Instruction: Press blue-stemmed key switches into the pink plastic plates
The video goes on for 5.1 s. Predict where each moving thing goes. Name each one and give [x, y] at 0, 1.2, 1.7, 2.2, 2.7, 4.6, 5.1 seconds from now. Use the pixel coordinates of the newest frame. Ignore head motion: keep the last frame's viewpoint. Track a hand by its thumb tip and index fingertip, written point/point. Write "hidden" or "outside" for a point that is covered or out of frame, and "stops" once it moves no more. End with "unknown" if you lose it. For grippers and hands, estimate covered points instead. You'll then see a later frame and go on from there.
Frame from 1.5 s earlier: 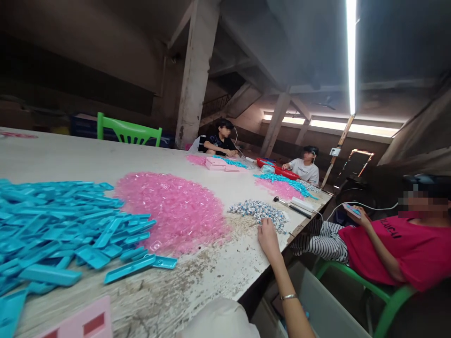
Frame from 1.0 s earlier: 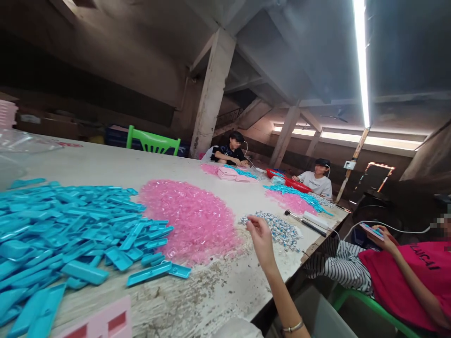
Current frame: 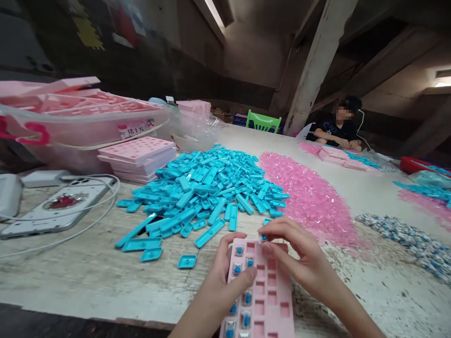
pink plastic switch plate: [258, 293] [253, 281] [242, 274] [230, 266] [258, 295] [294, 259] [291, 262]
left hand: [260, 259]/[243, 238] [257, 257]/[243, 227] unknown
right hand: [264, 245]/[257, 238] [252, 250]/[251, 251] unknown

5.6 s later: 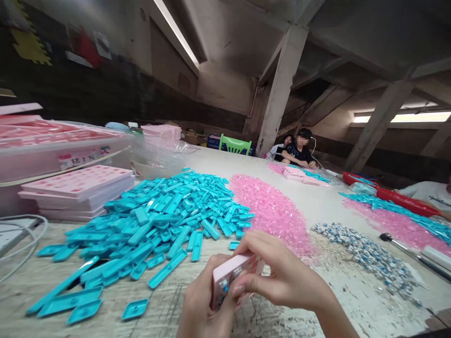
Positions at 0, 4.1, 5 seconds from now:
pink plastic switch plate: [236, 279] [209, 320] [209, 320]
left hand: [243, 273]/[243, 274] outside outside
right hand: [225, 289]/[240, 273] [339, 235]/[340, 233] [338, 233]/[339, 231]

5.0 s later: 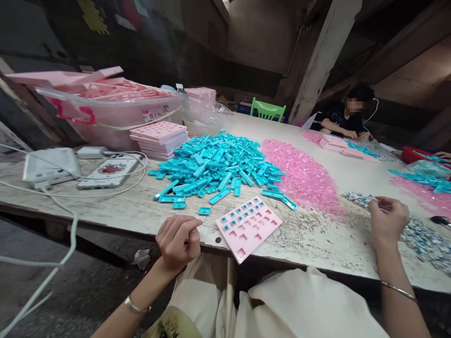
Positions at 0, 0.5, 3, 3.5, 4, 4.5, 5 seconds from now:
pink plastic switch plate: [248, 227] [248, 227] [248, 227] [263, 222] [260, 219] [255, 216] [255, 216]
blue-stemmed key switch: hidden hidden [259, 180] [262, 180] [248, 214] [246, 218] [246, 218]
right hand: [372, 201]/[375, 200] [373, 197]/[375, 198] [259, 183]/[257, 180] [259, 182]/[258, 181] [245, 217]/[245, 217] [246, 220]/[243, 221] [246, 220]/[249, 222]

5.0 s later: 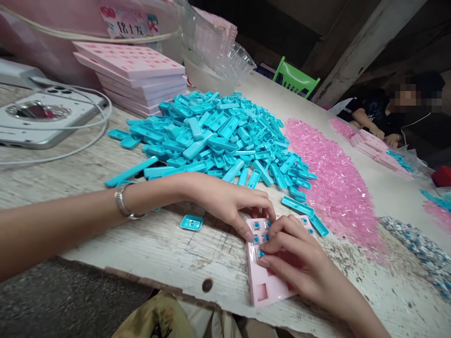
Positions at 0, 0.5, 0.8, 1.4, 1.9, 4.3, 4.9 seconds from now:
pink plastic switch plate: [280, 258] [283, 259] [286, 259] [303, 259] [335, 289] hidden hidden
blue-stemmed key switch: [261, 253] [259, 252] [259, 252] [276, 259] hidden hidden hidden
left hand: [274, 249]/[273, 231] [276, 251]/[275, 229] [272, 250]/[274, 230] [279, 282]/[288, 244] [293, 272]/[302, 272] unknown
right hand: [262, 258]/[266, 262] [259, 258]/[279, 271] [259, 262]/[265, 264] [277, 249]/[283, 261] unknown

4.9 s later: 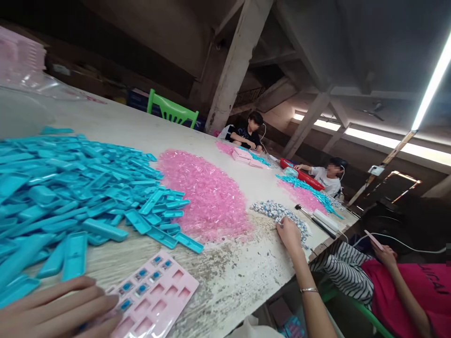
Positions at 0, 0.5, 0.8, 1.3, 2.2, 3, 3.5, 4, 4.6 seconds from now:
pink plastic switch plate: hidden outside [93, 330] [101, 324] [87, 334] [91, 331] [87, 333] stops
blue-stemmed key switch: hidden [242, 205] [130, 207] [94, 260] outside [43, 335] outside outside [64, 335]
right hand: [276, 223]/[279, 223] [240, 202]/[243, 203] [135, 207]/[136, 205] [96, 266]/[86, 269] outside outside outside outside outside

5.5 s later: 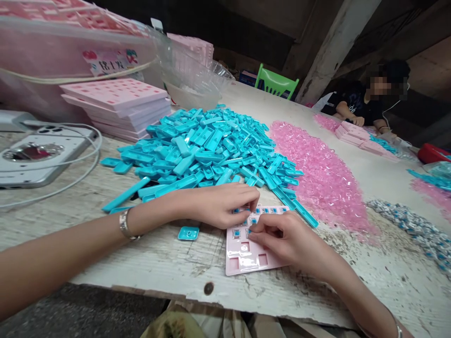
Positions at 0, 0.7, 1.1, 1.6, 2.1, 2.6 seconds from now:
pink plastic switch plate: [259, 239] [260, 239] [259, 239] [265, 231] [273, 233] [273, 231]
left hand: [251, 215]/[248, 217] [251, 216]/[249, 219] [250, 215]/[247, 219] [264, 213]/[258, 215] [264, 232]/[264, 212] [262, 260]/[263, 220]
right hand: [250, 235]/[260, 248] [263, 235]/[255, 238] [243, 288]/[255, 251] [267, 257]/[273, 235] [271, 245]/[266, 224] [280, 240]/[268, 239]

